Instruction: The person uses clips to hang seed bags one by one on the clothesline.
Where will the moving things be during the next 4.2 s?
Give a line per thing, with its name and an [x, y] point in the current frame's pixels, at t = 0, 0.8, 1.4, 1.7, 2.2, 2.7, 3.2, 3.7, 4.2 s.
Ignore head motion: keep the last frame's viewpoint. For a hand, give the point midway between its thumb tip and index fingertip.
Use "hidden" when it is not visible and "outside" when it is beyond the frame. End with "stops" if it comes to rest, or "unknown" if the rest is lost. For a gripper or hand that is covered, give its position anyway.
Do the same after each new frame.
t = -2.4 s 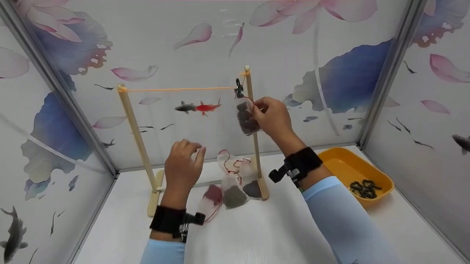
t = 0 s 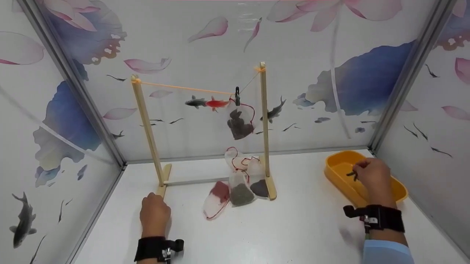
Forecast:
dark green clip: [354, 174] [258, 168] [236, 173] [225, 172] [221, 175] [220, 174] [223, 130] [249, 74] [261, 70]
mesh bag of green seeds: [241, 191] [241, 191] [241, 191] [241, 192] [239, 192] [247, 182] [269, 138] [257, 108] [261, 106]
left hand: [166, 205] [233, 174] [237, 177] [227, 176] [221, 177] [220, 175] [221, 132] [241, 78] [249, 74]
right hand: [352, 165] [263, 162] [248, 171] [248, 177] [243, 182] [251, 173] [274, 124] [268, 91] [268, 86]

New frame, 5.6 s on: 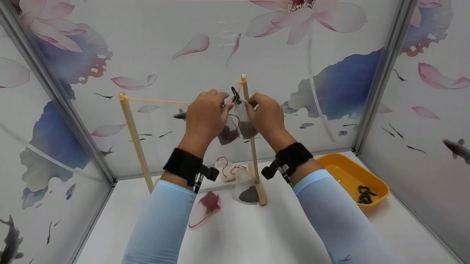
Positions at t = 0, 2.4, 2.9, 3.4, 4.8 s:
dark green clip: hidden hidden hidden [332, 159] [233, 182]
mesh bag of green seeds: [248, 125] [229, 137] stops
left hand: [234, 103] [156, 218] [156, 218] [159, 217] [232, 185]

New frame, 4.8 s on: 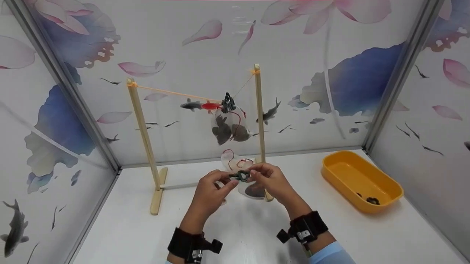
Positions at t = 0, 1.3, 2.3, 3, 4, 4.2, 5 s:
dark green clip: [241, 176] [226, 175] [220, 123] [238, 80] [250, 81] [249, 82] [239, 95]
mesh bag of black seeds: [253, 188] [249, 190] [264, 142] [257, 111] [259, 111] [258, 113] [252, 128]
left hand: [240, 179] [223, 180] [218, 131] [236, 84] [249, 80] [250, 81] [217, 137]
right hand: [252, 171] [257, 177] [272, 125] [265, 91] [263, 89] [263, 92] [273, 133]

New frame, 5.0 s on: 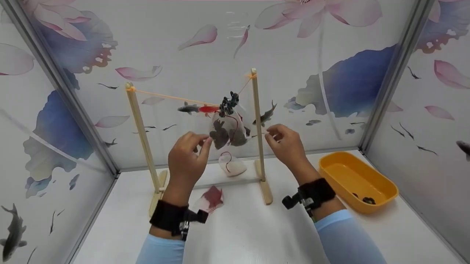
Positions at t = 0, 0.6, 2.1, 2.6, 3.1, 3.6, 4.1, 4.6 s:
dark green clip: hidden hidden hidden hidden [346, 167] [282, 163] [241, 177] [231, 183]
left hand: [213, 140] [174, 191] [163, 207] [162, 206] [164, 206] [180, 188] [235, 179] [234, 185]
right hand: [269, 135] [272, 180] unknown

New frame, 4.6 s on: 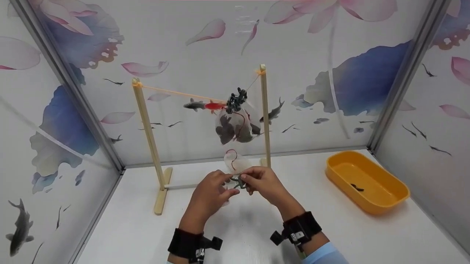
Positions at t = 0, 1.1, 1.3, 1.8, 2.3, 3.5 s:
dark green clip: [237, 181] [211, 177] [210, 175] [212, 158] [229, 86] [247, 90]
mesh bag of red seeds: hidden [208, 207] [209, 208] [248, 168] [264, 116] [260, 118]
left hand: [241, 183] [209, 180] [208, 179] [208, 161] [224, 90] [248, 86]
right hand: [243, 176] [220, 213] [222, 206] [253, 161] [271, 105] [265, 103]

